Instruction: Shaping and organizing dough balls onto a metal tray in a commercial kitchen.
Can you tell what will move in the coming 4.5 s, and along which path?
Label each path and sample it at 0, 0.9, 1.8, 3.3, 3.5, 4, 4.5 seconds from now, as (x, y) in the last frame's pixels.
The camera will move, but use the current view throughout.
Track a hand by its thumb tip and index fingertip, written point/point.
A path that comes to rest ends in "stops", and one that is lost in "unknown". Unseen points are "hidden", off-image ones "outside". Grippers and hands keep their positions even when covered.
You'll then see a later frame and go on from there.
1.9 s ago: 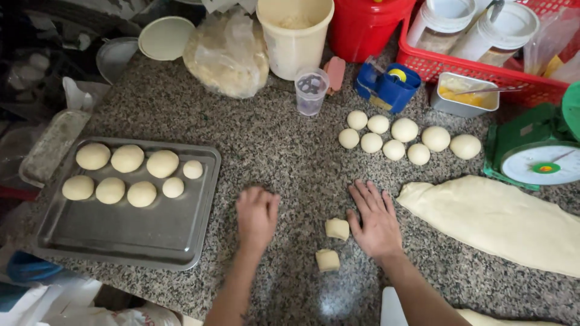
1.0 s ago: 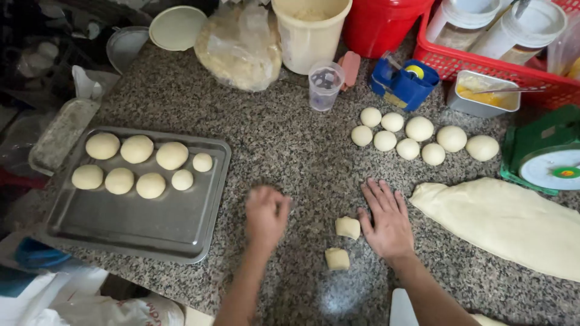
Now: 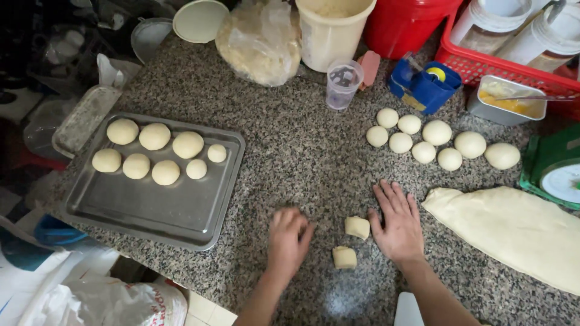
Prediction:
small dough ball: hidden hidden hidden (276, 220) (276, 225) (274, 238) (273, 250)
left hand: (312, 220)/(302, 233) (310, 233)/(304, 233) (310, 238)/(304, 243) (290, 210)/(279, 215) (314, 254)/(301, 251) (301, 257)/(291, 259) (285, 243)/(276, 244)

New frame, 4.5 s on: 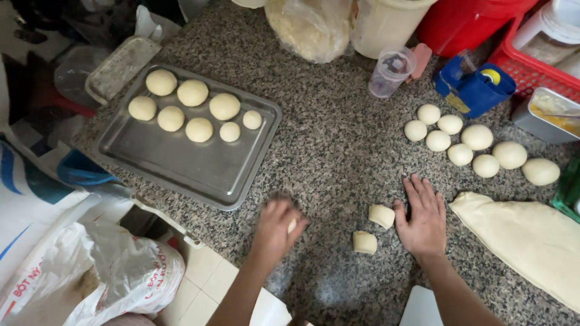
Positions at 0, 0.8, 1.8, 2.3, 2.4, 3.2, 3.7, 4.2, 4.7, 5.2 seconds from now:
small dough ball: (292, 225) (284, 236) (282, 253) (248, 155) (248, 138) stops
small dough ball: (382, 216) (382, 216) (382, 216) (382, 216) (382, 216) (382, 216) (376, 213) (319, 200) (330, 200) (312, 180)
left hand: (305, 220)/(297, 220) (296, 226)/(290, 223) (288, 265)/(282, 225) (251, 164)/(242, 124) (253, 149)/(247, 108) (242, 156)/(240, 118) (249, 234)/(245, 205) (311, 212)/(308, 183) (326, 179)/(331, 190) (313, 166)/(313, 171)
right hand: (395, 203)/(404, 180) (398, 205)/(409, 180) (399, 204)/(410, 180) (397, 203)/(409, 177) (397, 202)/(408, 177) (397, 203)/(408, 179) (370, 226)/(369, 197) (318, 213)/(320, 179) (340, 196)/(335, 184) (373, 204)/(391, 171)

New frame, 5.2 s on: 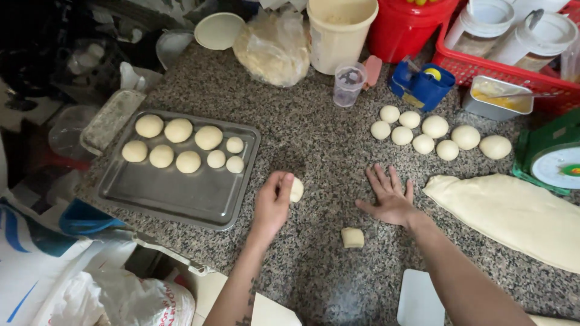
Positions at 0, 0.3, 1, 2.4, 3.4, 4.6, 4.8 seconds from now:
small dough ball: (295, 189) (296, 202) hidden hidden (289, 204) (285, 194) (284, 193)
left hand: (292, 177)/(295, 181) (298, 181)/(291, 179) (317, 211)/(308, 219) (315, 214)/(309, 213) (302, 193)/(292, 198) (316, 218)/(313, 215) (296, 182)/(292, 184)

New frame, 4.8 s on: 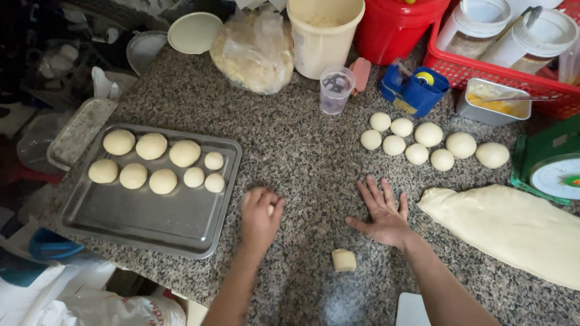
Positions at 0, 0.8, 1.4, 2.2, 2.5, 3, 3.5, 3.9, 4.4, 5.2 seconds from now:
small dough ball: (270, 210) (273, 231) hidden hidden (272, 258) (265, 248) (236, 240) (212, 234) (186, 195) (182, 198)
left hand: (282, 200)/(277, 201) (286, 222)/(277, 225) (292, 213)/(280, 227) (284, 220)/(280, 223) (284, 252)/(277, 248) (277, 235)/(268, 239) (282, 259)/(277, 252) (220, 241)/(206, 215) (195, 202)/(177, 174) (200, 264)/(200, 265)
right hand: (349, 220)/(360, 183) (345, 218)/(359, 181) (344, 218)/(358, 181) (350, 220)/(360, 183) (349, 221)/(360, 182) (347, 218)/(360, 181) (350, 220)/(360, 181) (354, 220)/(363, 180) (347, 219)/(360, 177) (339, 253)/(335, 235)

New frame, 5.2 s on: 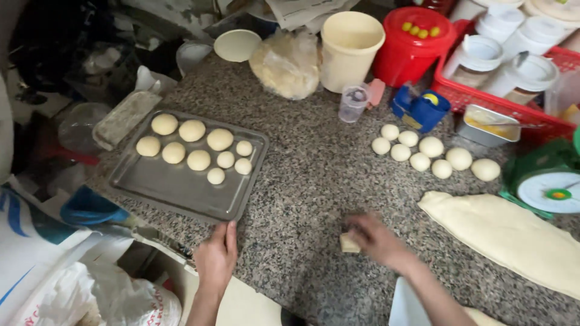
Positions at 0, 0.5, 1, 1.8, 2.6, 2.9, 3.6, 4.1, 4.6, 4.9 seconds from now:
small dough ball: (350, 242) (318, 220) (316, 204) hidden hidden hidden hidden hidden (286, 211) (287, 213)
left hand: (230, 227)/(229, 230) (306, 230)/(300, 204) (315, 204)/(319, 195) (329, 211)/(319, 213) (308, 180)/(303, 190) (293, 189)/(287, 197) (318, 214)/(311, 216) (311, 216)/(305, 222) (292, 196)/(284, 208) (314, 213)/(309, 217)
right hand: (349, 235)/(345, 222) (319, 227)/(319, 210) (317, 207)/(317, 192) (363, 200)/(372, 181) stops

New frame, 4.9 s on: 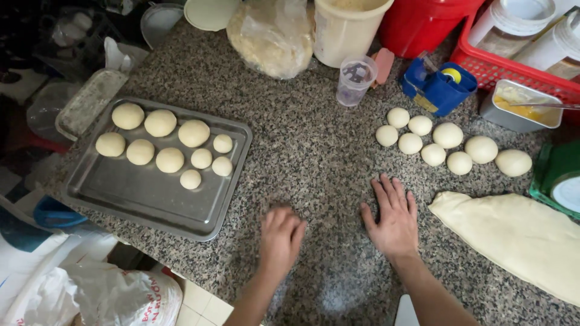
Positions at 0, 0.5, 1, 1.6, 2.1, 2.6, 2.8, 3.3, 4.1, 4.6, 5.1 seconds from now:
small dough ball: (275, 220) (276, 225) (277, 230) hidden hidden hidden (271, 219) (271, 207) (267, 224) (269, 220) hidden
left hand: (305, 222)/(300, 226) (303, 229)/(293, 236) (287, 214)/(275, 231) (283, 188)/(276, 204) (297, 199)/(286, 216) (307, 222)/(298, 227) (282, 207)/(272, 216) (282, 194)/(272, 204) (280, 211)/(269, 219) (281, 205)/(272, 211) (300, 236)/(287, 227)

